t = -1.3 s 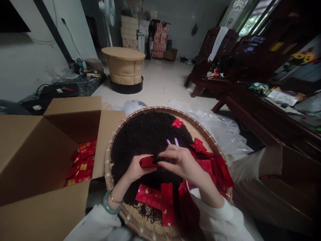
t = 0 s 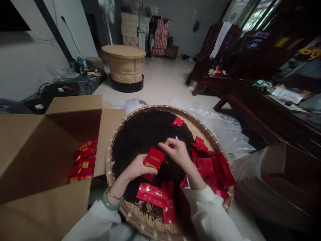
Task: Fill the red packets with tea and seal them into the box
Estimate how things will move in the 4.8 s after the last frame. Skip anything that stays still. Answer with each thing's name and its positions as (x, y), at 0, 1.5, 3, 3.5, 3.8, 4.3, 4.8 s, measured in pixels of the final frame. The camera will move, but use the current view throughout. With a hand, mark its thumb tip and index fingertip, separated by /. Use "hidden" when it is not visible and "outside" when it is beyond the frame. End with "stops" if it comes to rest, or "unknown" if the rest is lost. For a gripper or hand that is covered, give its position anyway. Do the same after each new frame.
purple handheld heat sealer: (177, 140) (177, 140) (169, 149) (162, 151) stops
left hand: (158, 173)/(156, 163) (159, 152)/(157, 152) (162, 165)/(162, 158) (162, 166)/(161, 159) (157, 149)/(157, 147) stops
right hand: (159, 144)/(166, 152) (159, 150)/(164, 157) (168, 157)/(166, 147) (161, 153)/(158, 153) (160, 154)/(158, 154) (158, 154)/(158, 153) (158, 153)/(158, 154)

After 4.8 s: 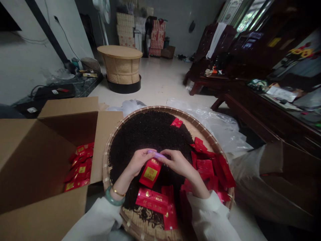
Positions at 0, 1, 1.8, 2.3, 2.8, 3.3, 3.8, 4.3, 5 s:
red tea packet with gold label: (150, 171) (152, 168) (151, 168) (148, 170) (148, 170) (148, 164) (151, 166) (153, 168) (147, 141)
purple handheld heat sealer: (160, 156) (161, 154) (159, 152) (158, 156) (157, 154) (172, 151) (179, 159) stops
left hand: (156, 154)/(156, 152) (160, 163)/(159, 156) (156, 152)/(156, 148) (154, 150)/(154, 151) (155, 152)/(155, 150) (152, 149)/(149, 151) (154, 150)/(152, 154) (156, 152)/(156, 156) (141, 143)/(146, 145)
right hand: (157, 157)/(157, 157) (159, 154)/(158, 155) (159, 154)/(158, 157) (156, 156)/(156, 161) (157, 155)/(156, 158) (173, 153)/(173, 149) (155, 150)/(156, 156) (156, 150)/(157, 154) (162, 136)/(159, 137)

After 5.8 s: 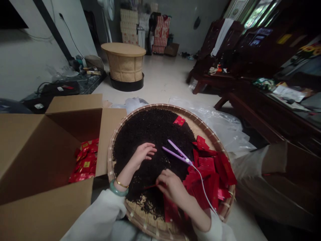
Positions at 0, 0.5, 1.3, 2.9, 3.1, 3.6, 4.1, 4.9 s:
red tea packet with gold label: (152, 187) (161, 160) (154, 165) (157, 154) (153, 148) (149, 144) stops
left hand: (154, 148)/(155, 147) (162, 159)/(163, 156) (160, 152)/(160, 157) (156, 157)/(162, 147) (154, 153)/(156, 143) (152, 148)/(152, 137) stops
right hand: (160, 184)/(157, 185) (171, 158)/(172, 144) (163, 158)/(160, 160) (167, 145)/(154, 151) (178, 145)/(162, 145) (152, 174)/(150, 152) (153, 168)/(150, 161) (155, 147)/(153, 134)

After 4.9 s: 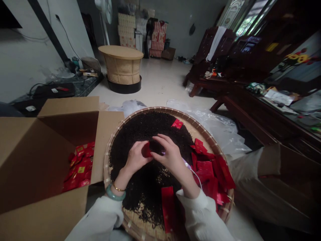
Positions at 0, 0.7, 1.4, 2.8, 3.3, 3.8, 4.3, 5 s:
red tea packet with gold label: (146, 150) (144, 147) (145, 149) (152, 149) (151, 152) (151, 154) (146, 151) (156, 157)
left hand: (151, 155)/(149, 142) (150, 150)/(145, 138) (149, 151)/(144, 140) (153, 158)/(151, 140) (150, 157)/(153, 145) (152, 159)/(155, 145) (150, 154)/(149, 142) (157, 165)/(158, 156)
right hand: (154, 152)/(151, 138) (148, 177)/(144, 156) (155, 169)/(150, 163) (159, 145)/(154, 147) (158, 158)/(150, 155) (157, 156)/(153, 155) (169, 156)/(164, 151) (161, 148)/(166, 157)

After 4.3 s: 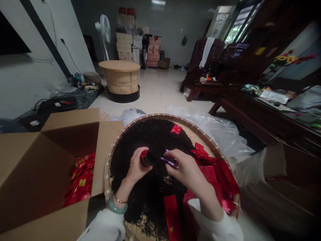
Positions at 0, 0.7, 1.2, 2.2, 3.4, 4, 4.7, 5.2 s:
red tea packet with gold label: (146, 159) (156, 164) (153, 161) (152, 163) (155, 163) (156, 160) (153, 161) (148, 165)
left hand: (150, 162)/(148, 150) (157, 172)/(158, 163) (152, 167)/(153, 156) (150, 167)/(152, 158) (161, 176)/(159, 160) (153, 168)/(153, 155) (153, 167)/(153, 159) (153, 166)/(148, 159)
right hand: (167, 163)/(162, 158) (160, 155)/(165, 163) (158, 159)/(154, 161) (164, 163)/(162, 164) (156, 161)/(165, 165) (159, 158)/(155, 159) (164, 161)/(159, 161) (165, 177)/(161, 165)

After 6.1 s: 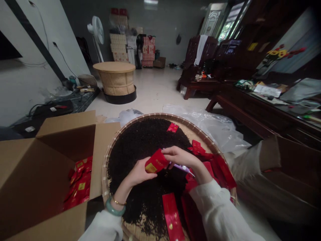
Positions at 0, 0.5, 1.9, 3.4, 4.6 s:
red tea packet with gold label: (156, 163) (158, 168) (151, 164) (155, 169) (150, 165)
purple handheld heat sealer: (181, 167) (181, 167) (181, 167) (181, 167) (173, 152)
left hand: (157, 176)/(157, 164) (156, 180)/(156, 170) (156, 171)/(151, 164) (158, 156)/(157, 164) (161, 163)/(157, 158)
right hand: (160, 158)/(157, 162) (161, 170)/(164, 172) (157, 170)/(159, 164) (156, 154)/(159, 160) (172, 156)/(173, 149)

